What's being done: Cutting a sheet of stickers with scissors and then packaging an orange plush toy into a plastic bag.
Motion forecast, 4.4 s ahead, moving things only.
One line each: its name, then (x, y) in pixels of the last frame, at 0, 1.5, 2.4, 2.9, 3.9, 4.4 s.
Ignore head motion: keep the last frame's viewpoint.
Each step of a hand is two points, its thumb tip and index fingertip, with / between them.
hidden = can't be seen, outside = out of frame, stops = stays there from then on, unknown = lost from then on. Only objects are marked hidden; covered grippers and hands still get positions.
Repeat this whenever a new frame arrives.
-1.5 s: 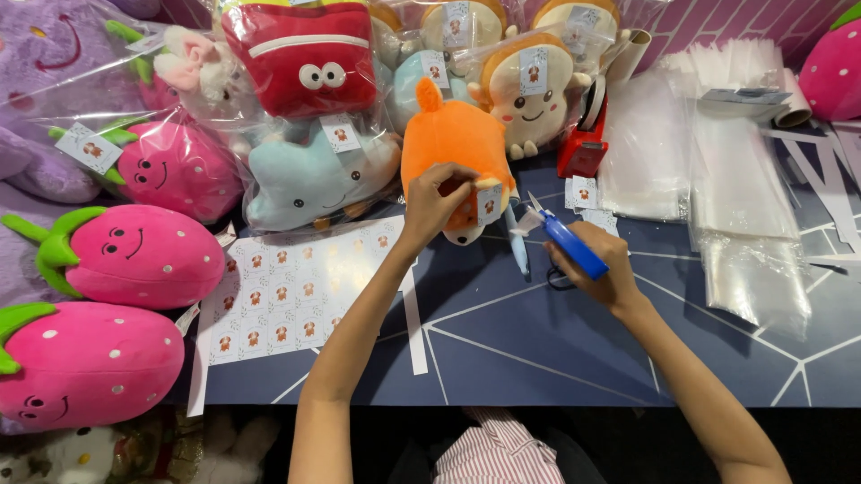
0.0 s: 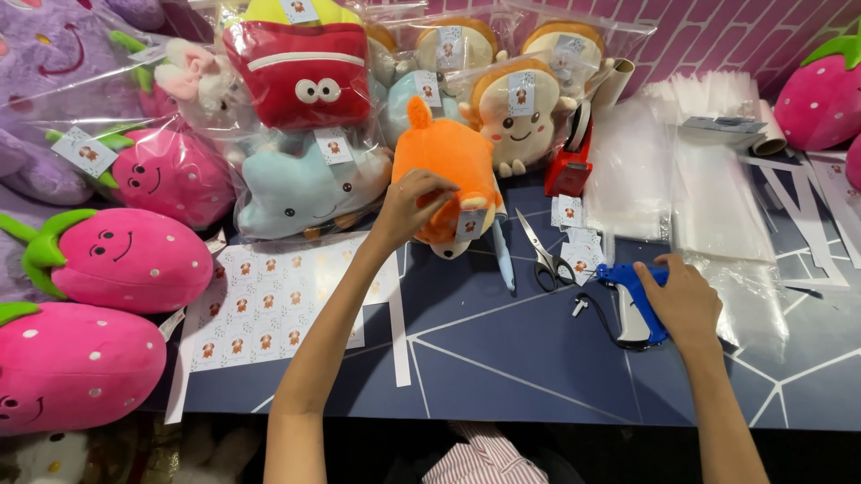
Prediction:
orange plush toy: (445, 175) (433, 186) (437, 183) (434, 178) (441, 198) (441, 198)
left hand: (451, 195)/(455, 192) (395, 209)/(387, 200) (390, 173)/(386, 169) (388, 181)/(384, 173) (401, 178)/(398, 170) (577, 168)/(574, 160)
right hand: (640, 263)/(657, 266) (488, 226)/(483, 184) (489, 220)/(493, 175) (484, 216)/(487, 173) (572, 185)/(569, 177) (659, 206)/(686, 193)

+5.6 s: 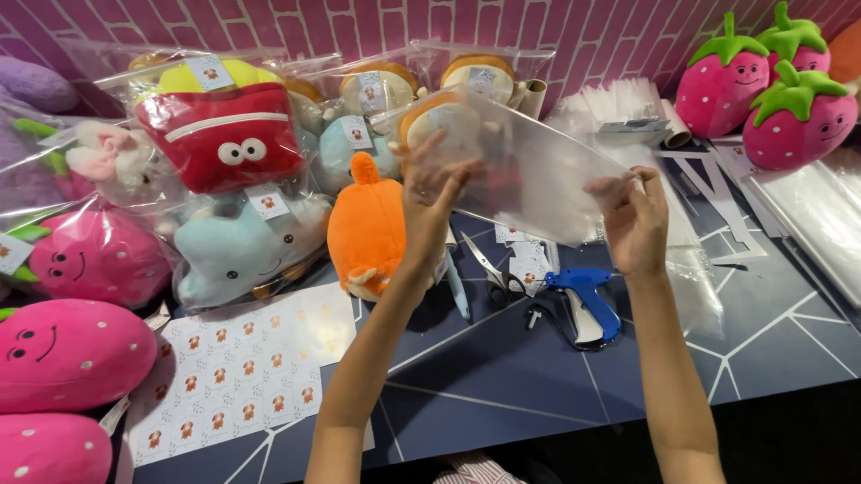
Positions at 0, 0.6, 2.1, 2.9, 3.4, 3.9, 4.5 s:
clear plastic bag: (525, 168) (405, 183) (377, 236) (389, 267) (386, 280) (385, 313) (391, 321)
left hand: (465, 173)/(440, 130) (282, 200)/(288, 192) (274, 220)/(262, 186) (288, 219)/(278, 184) (290, 232)/(304, 222) (292, 230)/(287, 264) (285, 270)/(318, 262)
right hand: (638, 179)/(632, 178) (471, 200)/(465, 191) (448, 193)/(446, 154) (442, 193)/(440, 205) (438, 209)/(432, 205) (444, 212)/(455, 250) (456, 243)/(433, 249)

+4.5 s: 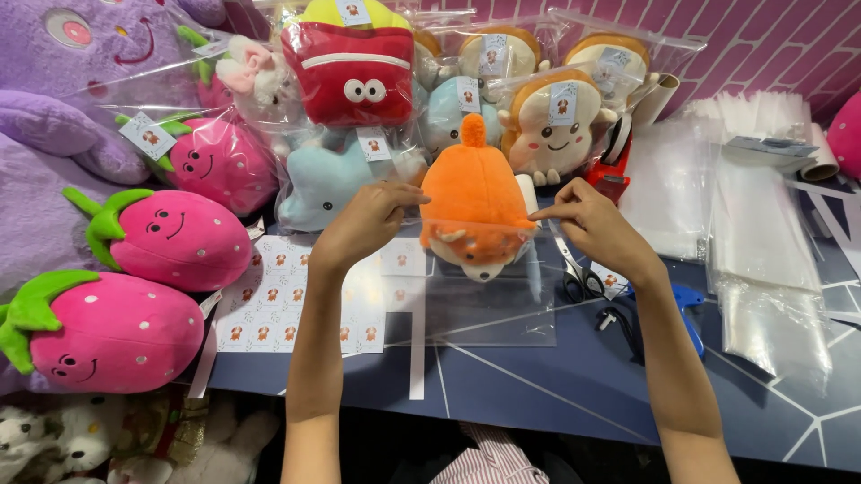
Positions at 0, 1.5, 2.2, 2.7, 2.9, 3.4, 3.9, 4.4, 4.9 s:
orange plush toy: (475, 206) (475, 206) (475, 206) (475, 206) (470, 173) (473, 165) (476, 161) (481, 158) (542, 55)
left hand: (399, 206)/(428, 206) (398, 259)/(431, 240) (405, 251)/(436, 224) (426, 245)/(443, 231) (427, 257)/(440, 237) (428, 259)/(438, 228) (427, 260)/(433, 235) (424, 256)/(431, 224) (437, 234)/(440, 203)
right hand: (565, 219)/(538, 220) (547, 266)/(516, 259) (545, 232)/(524, 228) (525, 159)/(528, 148) (493, 157)/(506, 155) (481, 152)/(503, 149) (473, 164)/(507, 141) (489, 167)/(532, 111) (577, 92)/(650, 38)

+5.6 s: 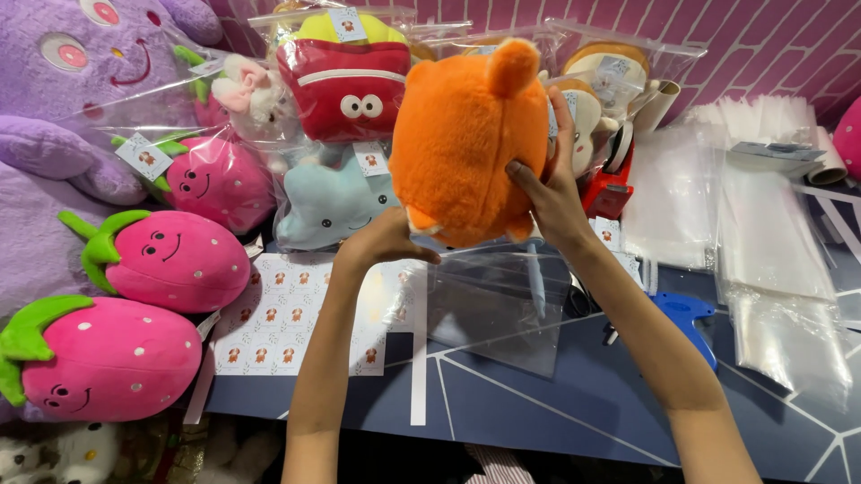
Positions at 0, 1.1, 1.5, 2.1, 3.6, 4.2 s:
orange plush toy: (474, 148) (494, 173) (487, 171) (470, 187) (466, 208) (462, 215)
left hand: (437, 262)/(442, 232) (444, 244)/(447, 237) (447, 224)/(441, 215) (452, 214)/(422, 173) (438, 211)/(419, 189) (432, 208)/(419, 180)
right hand: (512, 161)/(557, 90) (513, 184)/(546, 117) (505, 180)/(535, 115) (488, 183)/(514, 136) (516, 209)/(522, 172) (515, 200)/(509, 188)

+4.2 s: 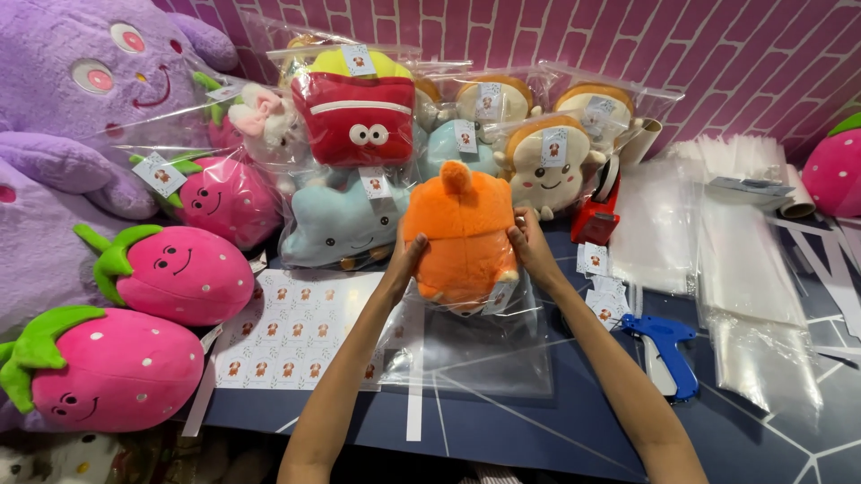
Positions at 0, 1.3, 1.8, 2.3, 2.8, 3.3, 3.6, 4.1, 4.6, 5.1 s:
orange plush toy: (460, 239) (453, 237) (456, 245) (457, 244) (462, 254) (473, 264) (475, 263) (470, 258) (464, 255) (473, 253)
clear plastic bag: (467, 316) (464, 314) (470, 316) (474, 313) (481, 300) (485, 296) (487, 295) (483, 281) (488, 300) (490, 289)
left hand: (434, 233)/(421, 206) (395, 205)/(437, 208) (383, 214)/(440, 219) (398, 208)/(445, 210) (399, 218)/(390, 195) (418, 199)/(430, 224) (423, 186)/(424, 216) (405, 163)/(423, 173) (420, 236)/(395, 271) (449, 234)/(433, 218)
right hand: (509, 227)/(504, 215) (499, 229)/(496, 237) (501, 217)/(484, 224) (502, 218)/(492, 227) (511, 217)/(509, 224) (518, 213)/(513, 216) (518, 201)/(510, 205) (522, 182)/(525, 167) (510, 241)/(509, 229) (519, 219)/(511, 211)

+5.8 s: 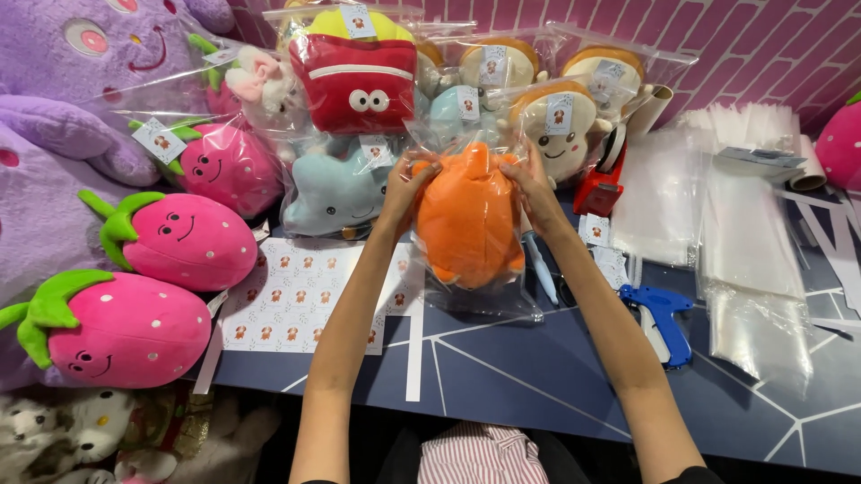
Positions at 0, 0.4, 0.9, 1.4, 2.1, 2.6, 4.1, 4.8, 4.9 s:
orange plush toy: (468, 218) (470, 224) (476, 231) (483, 227) (474, 215) (472, 222) (468, 224) (470, 226) (469, 231)
clear plastic bag: (474, 231) (475, 228) (485, 227) (486, 217) (475, 202) (475, 209) (468, 195) stops
left hand: (440, 164)/(432, 156) (434, 157)/(426, 151) (437, 181)/(429, 159) (453, 224)/(439, 201) (454, 250)/(424, 187) (457, 256)/(425, 190) (439, 187)/(420, 165) (411, 170)/(425, 153) (400, 156)/(426, 158)
right hand: (503, 164)/(519, 133) (509, 156)/(540, 136) (517, 199)/(524, 180) (518, 196)/(521, 176) (524, 181)/(524, 168) (526, 190)/(523, 176) (523, 176)/(510, 161) (519, 178)/(512, 164) (533, 166)/(516, 162)

